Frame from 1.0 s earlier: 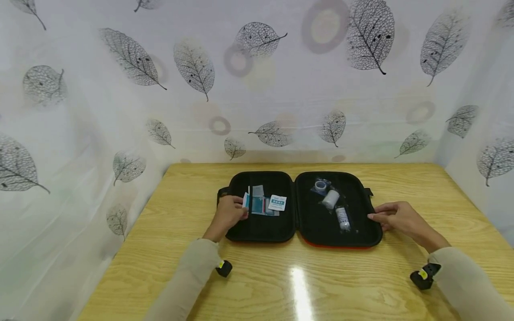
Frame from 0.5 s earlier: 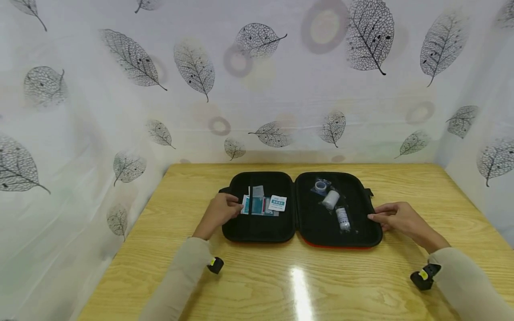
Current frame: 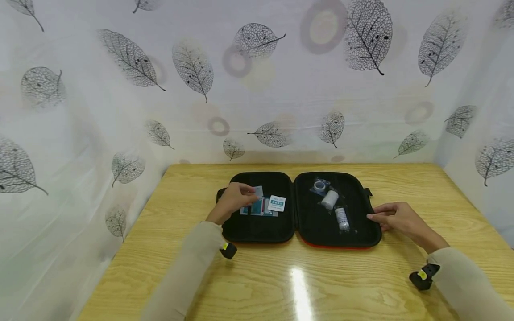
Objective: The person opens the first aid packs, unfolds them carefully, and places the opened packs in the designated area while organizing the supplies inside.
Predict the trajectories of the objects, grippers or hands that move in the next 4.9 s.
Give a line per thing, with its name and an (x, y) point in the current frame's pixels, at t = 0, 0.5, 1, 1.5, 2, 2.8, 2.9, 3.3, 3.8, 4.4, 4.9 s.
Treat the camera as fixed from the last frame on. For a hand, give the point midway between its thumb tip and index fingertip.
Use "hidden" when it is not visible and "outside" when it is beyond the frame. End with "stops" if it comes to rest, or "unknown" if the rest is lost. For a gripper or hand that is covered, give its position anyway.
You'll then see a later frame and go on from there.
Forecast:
white wipe packet with blue label: (277, 203) (277, 204) (278, 204) (280, 204) (281, 205) (281, 206) (282, 207) (281, 212) (280, 212) (282, 215) (282, 217)
left hand: (256, 195) (268, 196) (271, 197) (272, 197) (274, 196) (274, 195) (274, 195) (275, 197) (275, 201) (279, 211) (279, 216)

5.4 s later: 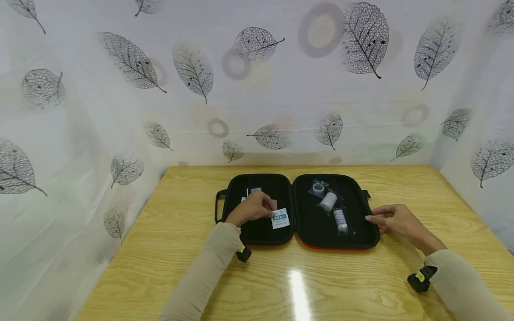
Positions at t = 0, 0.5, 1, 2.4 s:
white wipe packet with blue label: (280, 218) (270, 212) (242, 208) (238, 220)
left hand: (275, 214) (262, 207) (233, 206) (231, 220)

